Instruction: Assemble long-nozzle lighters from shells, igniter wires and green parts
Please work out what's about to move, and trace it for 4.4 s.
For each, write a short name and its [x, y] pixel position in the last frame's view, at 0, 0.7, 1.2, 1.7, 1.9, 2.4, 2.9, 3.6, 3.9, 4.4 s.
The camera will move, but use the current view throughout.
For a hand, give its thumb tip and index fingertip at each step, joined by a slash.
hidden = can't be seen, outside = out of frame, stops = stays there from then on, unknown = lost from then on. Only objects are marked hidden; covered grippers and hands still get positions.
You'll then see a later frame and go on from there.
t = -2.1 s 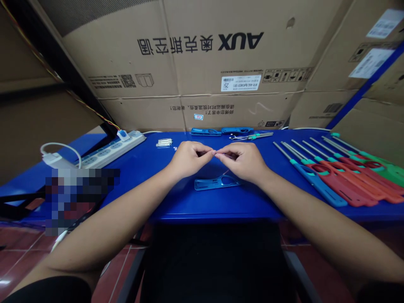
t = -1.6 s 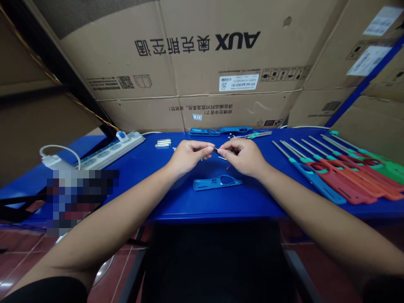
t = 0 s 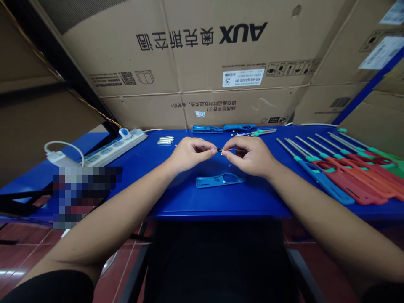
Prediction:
left hand: [219, 153]/[217, 151] [219, 150]/[219, 148] [222, 144]/[219, 145] [221, 144]/[219, 143] [222, 146]/[220, 145] [222, 145]/[223, 143] [218, 147]/[218, 143] [220, 149]/[222, 147] stops
right hand: [224, 154]/[224, 154] [224, 148]/[219, 148] [223, 150]/[218, 146] [218, 151]/[218, 142] [217, 147]/[217, 147] [218, 151]/[219, 146] stops

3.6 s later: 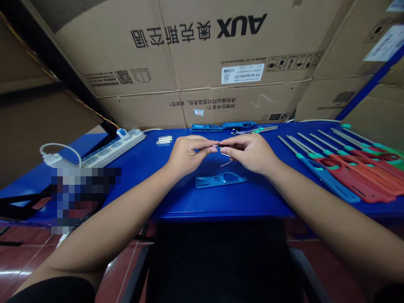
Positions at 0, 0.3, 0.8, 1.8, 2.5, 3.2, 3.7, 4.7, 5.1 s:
left hand: [219, 148]/[222, 146] [218, 148]/[222, 146] [218, 147]/[222, 144] [217, 147]/[221, 144] [215, 146]/[212, 151] [219, 145]/[218, 148] [220, 144]/[217, 148] [220, 149]/[220, 150] [221, 152]/[221, 154]

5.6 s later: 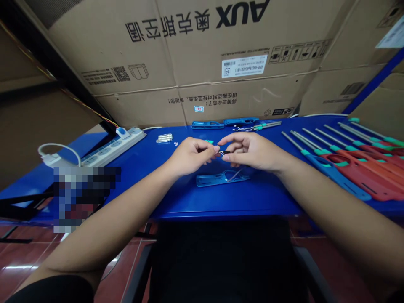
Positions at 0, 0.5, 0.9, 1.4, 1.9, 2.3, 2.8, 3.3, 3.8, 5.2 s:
metal lighter nozzle with igniter and wires: [227, 159] [226, 159] [228, 162] [225, 157] [221, 149] [225, 154] [224, 153] [219, 145] [222, 150] [224, 153]
left hand: [223, 150]/[219, 158] [222, 150]/[219, 157] [223, 151]/[220, 157] [222, 151]/[221, 153] [220, 141]/[221, 144] [222, 141]/[222, 140] [221, 143]/[220, 140] [222, 145]/[221, 146] [224, 150]/[221, 150] [219, 146]/[220, 147]
right hand: [222, 161]/[218, 147] [224, 159]/[219, 152] [221, 155]/[216, 148] [221, 157]/[224, 161] [214, 146]/[220, 153] [215, 148]/[220, 149] [218, 145]/[221, 149] [222, 145]/[215, 143] [224, 148]/[218, 150] [222, 146]/[223, 150]

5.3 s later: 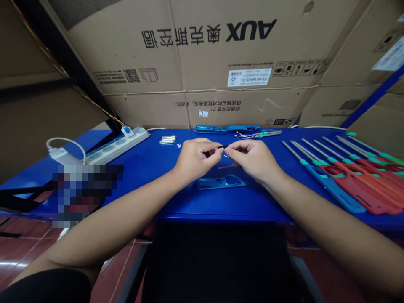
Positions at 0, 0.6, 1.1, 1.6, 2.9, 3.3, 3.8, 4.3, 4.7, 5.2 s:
metal lighter nozzle with igniter and wires: [227, 157] [246, 181] [230, 156] [230, 158] [256, 198] [258, 199] [257, 197] [228, 176] [227, 171] [226, 171]
left hand: [223, 150]/[224, 150] [222, 154]/[228, 148] [225, 151]/[227, 148] [226, 156]/[229, 151] [228, 182]/[227, 179] [223, 183]/[223, 175] [224, 179]/[225, 180] [229, 167]/[224, 181] [225, 176]/[224, 176] [226, 177]/[225, 173]
right hand: [224, 150]/[226, 153] [225, 153]/[225, 156] [230, 155]/[225, 155] [232, 161]/[227, 165] [229, 182]/[225, 172] [228, 181]/[228, 173] [228, 175]/[231, 175] [231, 176]/[229, 180] [228, 174]/[227, 175] [229, 172]/[226, 174]

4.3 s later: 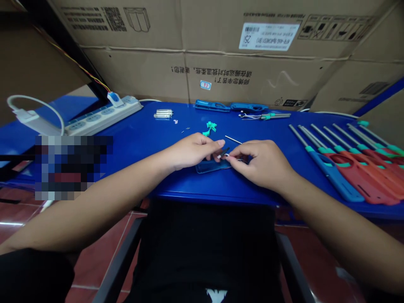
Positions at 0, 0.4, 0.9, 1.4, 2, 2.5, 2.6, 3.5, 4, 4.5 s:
metal lighter nozzle with igniter and wires: [227, 157] [227, 151] [227, 150] [226, 149] [228, 151] [245, 201] [245, 199] [250, 196] [246, 194] [246, 196]
blue lighter shell half: [217, 166] [217, 166] [217, 166] [217, 166] [217, 166] [217, 166] [217, 166] [220, 158] [216, 157] [216, 161]
left hand: [230, 146]/[222, 162] [225, 157]/[223, 156] [226, 157]/[225, 153] [225, 157]/[225, 150] [226, 153]/[225, 146] [227, 157]/[228, 153] [228, 156]/[230, 154] [212, 166]/[218, 155] [211, 162]/[214, 153] [211, 164]/[218, 156]
right hand: [230, 158]/[228, 161] [229, 154]/[227, 156] [230, 152]/[225, 155] [230, 150]/[223, 154] [232, 152]/[229, 157] [229, 164]/[226, 169] [233, 158]/[229, 161] [231, 149]/[229, 148] [226, 152]/[222, 152] [223, 156]/[217, 159]

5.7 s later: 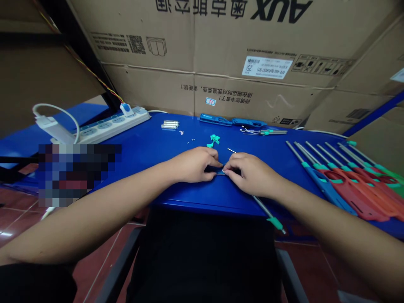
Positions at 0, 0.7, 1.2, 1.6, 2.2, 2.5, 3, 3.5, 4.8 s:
metal lighter nozzle with igniter and wires: [261, 205] [261, 204] [246, 183] [243, 178] [243, 177] [244, 180] [232, 176] stops
blue lighter shell half: [218, 171] [220, 171] [228, 171] stops
left hand: [215, 174]/[223, 171] [214, 175]/[226, 175] [215, 177]/[226, 175] [219, 178]/[226, 175] [220, 176]/[225, 175] [223, 177]/[226, 176] [222, 177]/[226, 177] [222, 178]/[226, 180] [222, 177]/[230, 180]
right hand: [227, 172]/[224, 176] [227, 172]/[225, 175] [253, 189]/[247, 188] [250, 180]/[246, 182] [247, 181]/[241, 176] [250, 181]/[243, 179] [236, 177]/[229, 177] [238, 176]/[232, 179] [241, 184]/[235, 182]

